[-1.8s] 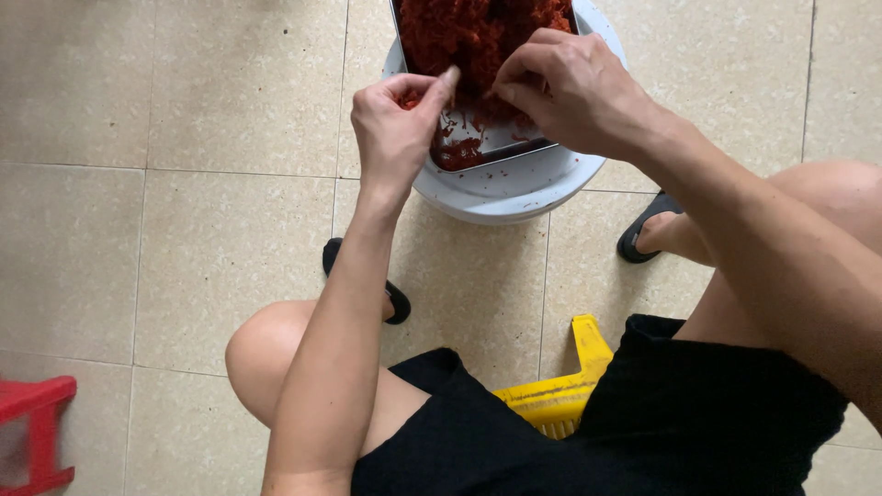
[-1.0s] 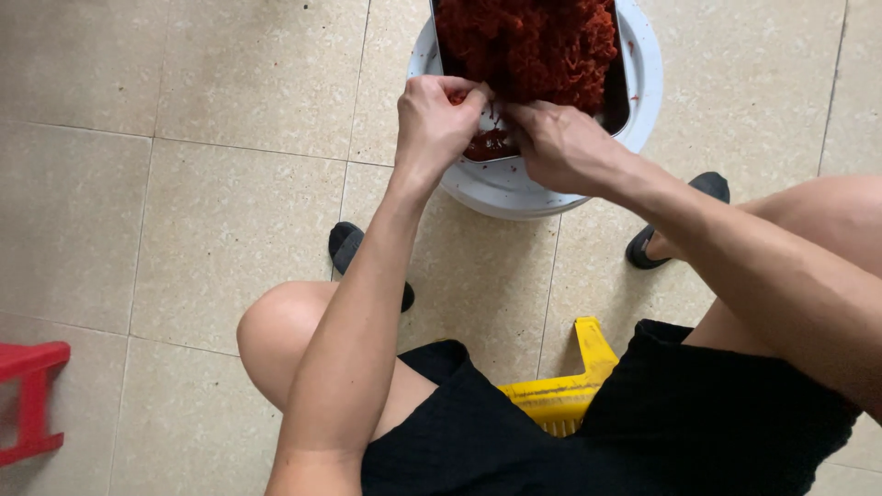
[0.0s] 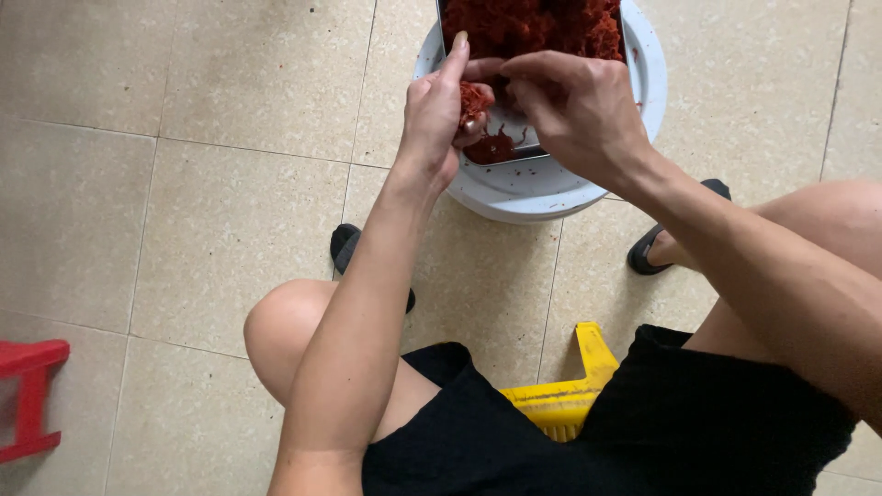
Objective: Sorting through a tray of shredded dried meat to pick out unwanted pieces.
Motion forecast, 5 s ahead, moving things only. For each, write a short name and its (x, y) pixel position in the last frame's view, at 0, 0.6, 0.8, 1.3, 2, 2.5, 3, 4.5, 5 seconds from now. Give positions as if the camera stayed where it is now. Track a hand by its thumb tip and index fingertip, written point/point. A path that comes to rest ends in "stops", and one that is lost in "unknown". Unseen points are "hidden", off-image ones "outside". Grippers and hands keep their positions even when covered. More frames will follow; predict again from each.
clump of red shredded dried meat: (473, 101) (491, 93) (485, 88) (487, 89) (474, 82) (483, 88) (464, 89) (464, 89) (451, 85)
left hand: (462, 45)/(497, 67) (484, 36)/(505, 63) (470, 33)/(499, 45) (484, 40)/(505, 53) (455, 29)/(495, 47) (469, 35)/(507, 50) (503, 51)/(513, 77) (504, 57)/(510, 101) (489, 50)/(493, 86)
right hand: (521, 85)/(502, 66) (518, 74)/(517, 67) (512, 92)/(507, 69) (522, 57)/(520, 63) (523, 66)/(526, 76) (498, 96)/(505, 88) (525, 57)/(524, 66) (515, 65)/(514, 72) (512, 78)/(517, 88)

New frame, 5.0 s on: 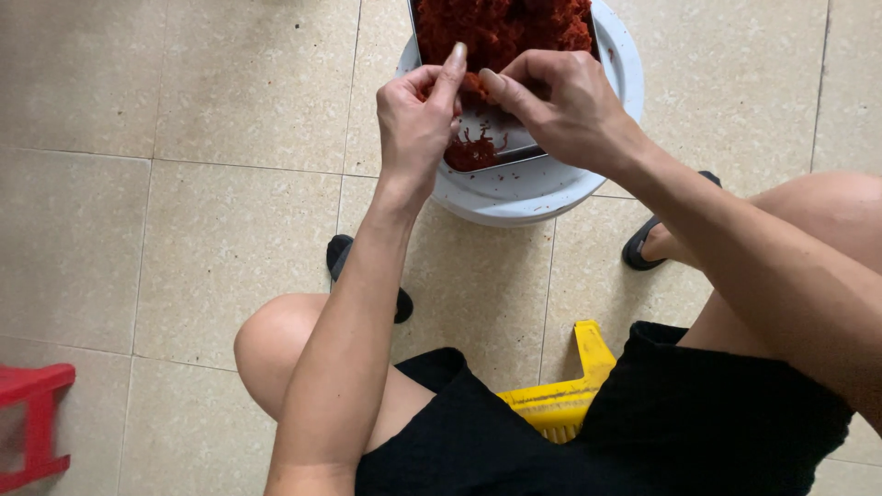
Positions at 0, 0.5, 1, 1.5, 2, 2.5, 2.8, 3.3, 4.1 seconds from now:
left hand: (463, 59)/(470, 94) (474, 65)/(481, 97) (465, 62)/(474, 93) (461, 59)/(467, 89) (451, 54)/(461, 86) (453, 55)/(465, 88) (456, 56)/(470, 90) (445, 54)/(457, 85) (461, 76)/(461, 62)
right hand: (488, 85)/(496, 95) (483, 83)/(495, 87) (492, 74)/(495, 77) (499, 77)/(499, 70) (501, 70)/(506, 79) (500, 90)/(501, 82) (493, 87)/(484, 75) (504, 85)/(503, 78) (504, 74)/(510, 71)

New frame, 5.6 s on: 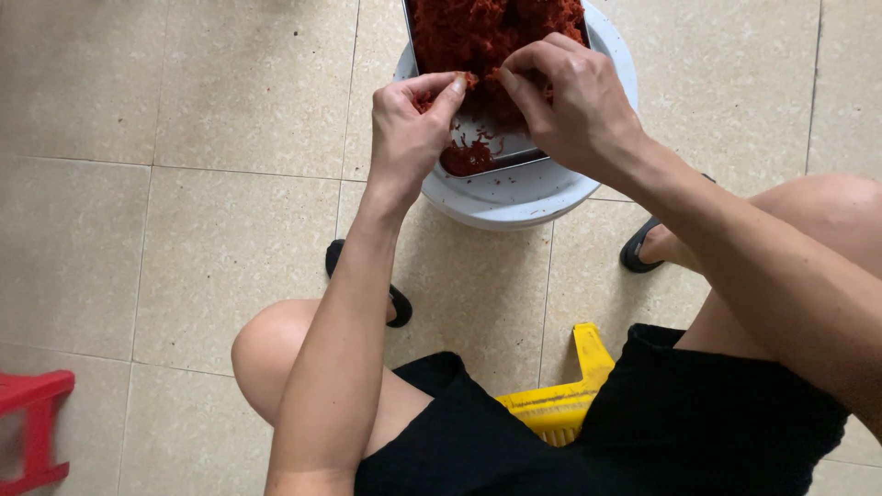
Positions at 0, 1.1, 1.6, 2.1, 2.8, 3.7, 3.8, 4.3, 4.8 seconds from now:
left hand: (463, 89)/(464, 78) (447, 145)/(450, 144) (437, 103)/(437, 105) (488, 93)/(484, 80) (462, 100)/(464, 90) (460, 95)/(464, 87) (459, 95)/(465, 88) (468, 98)/(470, 87) (469, 100)/(474, 87)
right hand: (508, 79)/(509, 72) (475, 118)/(467, 118) (471, 111)/(466, 97) (505, 96)/(496, 99) (518, 84)/(511, 75) (491, 124)/(499, 108) (502, 116)/(492, 102) (495, 96)/(487, 78) (499, 94)/(488, 81)

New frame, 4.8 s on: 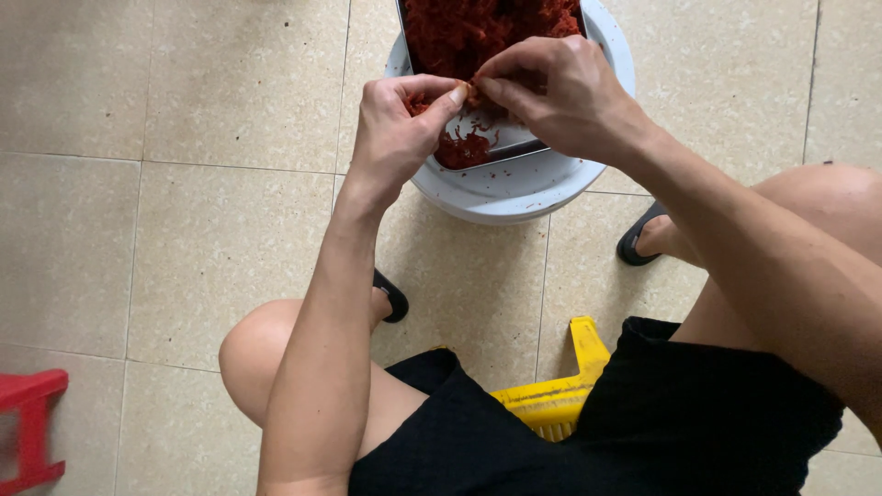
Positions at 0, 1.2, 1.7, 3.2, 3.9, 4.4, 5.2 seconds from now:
clump of red shredded dried meat: (418, 106) (425, 109) (418, 104) (420, 106) (420, 106) (435, 111) (453, 120)
left hand: (462, 97)/(466, 83) (475, 104)/(475, 93) (467, 85)/(475, 102) (466, 96)/(466, 83) (462, 98)/(463, 85) (476, 116)/(470, 106) (423, 48)/(482, 72)
right hand: (492, 90)/(481, 77) (502, 65)/(501, 58) (491, 90)/(483, 80) (484, 90)/(481, 75) (495, 83)/(486, 76) (503, 118)/(492, 104) (473, 106)/(469, 91)

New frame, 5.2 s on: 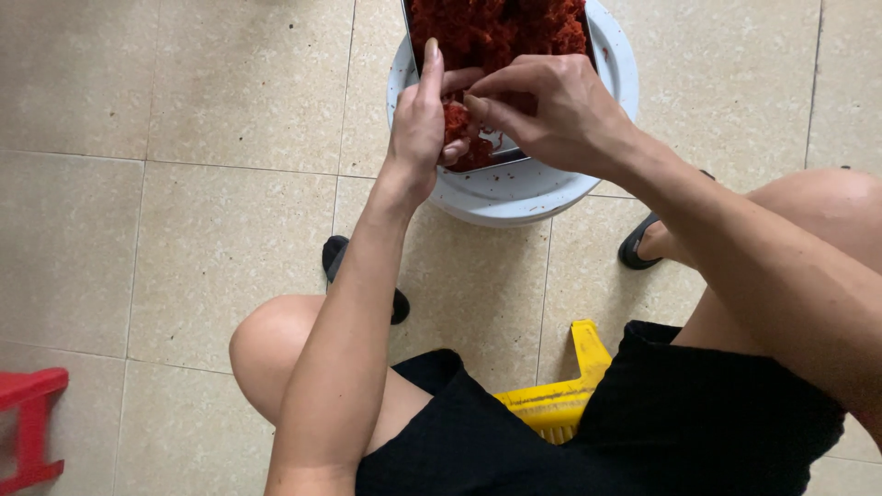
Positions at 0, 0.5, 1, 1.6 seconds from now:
clump of red shredded dried meat: (456, 121) (457, 123) (452, 121) (429, 108)
left hand: (426, 50)/(485, 74) (450, 50)/(497, 79) (461, 60)/(481, 92) (475, 78)/(488, 81)
right hand: (476, 108)/(472, 92) (475, 113)/(469, 100) (501, 66)/(504, 58) (498, 54)/(511, 62)

